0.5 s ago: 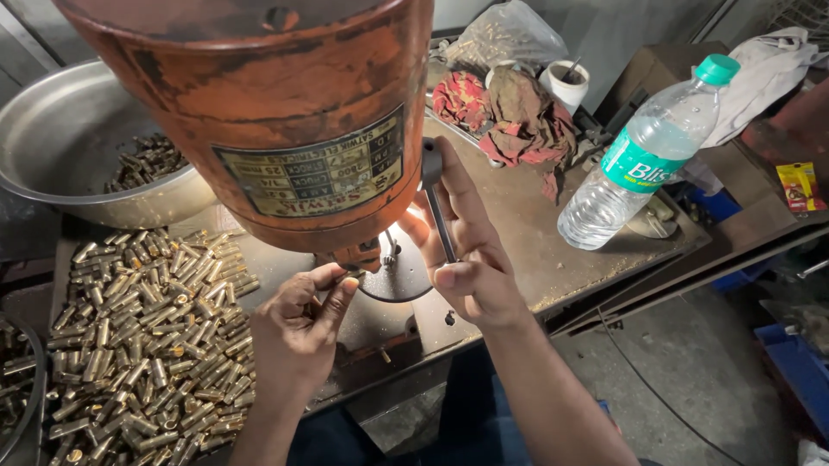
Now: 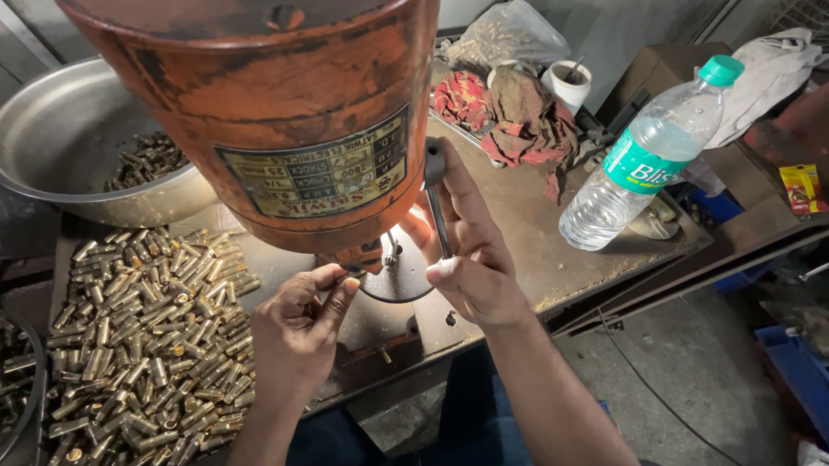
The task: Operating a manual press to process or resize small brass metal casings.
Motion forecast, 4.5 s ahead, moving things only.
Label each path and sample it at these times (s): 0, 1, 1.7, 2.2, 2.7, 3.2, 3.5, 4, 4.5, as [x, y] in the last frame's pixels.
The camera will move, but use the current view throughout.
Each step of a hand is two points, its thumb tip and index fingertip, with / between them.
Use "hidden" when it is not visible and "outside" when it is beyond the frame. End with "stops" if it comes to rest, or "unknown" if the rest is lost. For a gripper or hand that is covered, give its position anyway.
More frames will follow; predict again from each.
press lever with black ball knob: [440, 228] [453, 233] [453, 237] [455, 236] [454, 235] [448, 233] stops
small brass casing: [350, 274] [330, 275] hidden hidden hidden hidden hidden hidden hidden
small brass casing: hidden hidden hidden hidden [334, 276] [353, 274] stops
left hand: [352, 283]/[341, 269] [331, 294]/[328, 275] [250, 289]/[249, 280] [248, 305]/[248, 291] [333, 288]/[322, 270] [354, 280]/[340, 267] stops
right hand: [432, 276]/[441, 141] [485, 270]/[440, 142] [488, 277]/[439, 145] [490, 273]/[442, 146] [491, 273]/[443, 142] [463, 277]/[438, 144] [437, 277]/[438, 144] stops

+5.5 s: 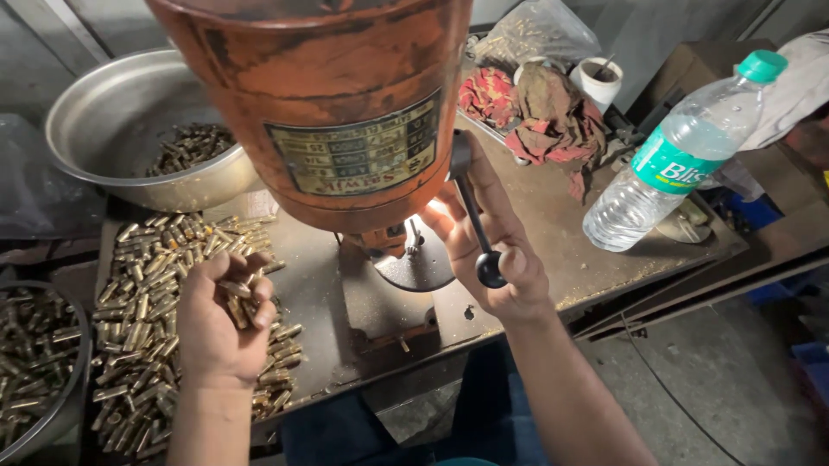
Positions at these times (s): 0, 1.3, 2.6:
small brass casing: hidden [337, 260] [375, 263]
left hand: [216, 259]/[232, 269] [332, 267]/[333, 261] [374, 273]/[367, 260]
right hand: [507, 258]/[463, 136] [510, 259]/[465, 138] [460, 261]/[463, 139]

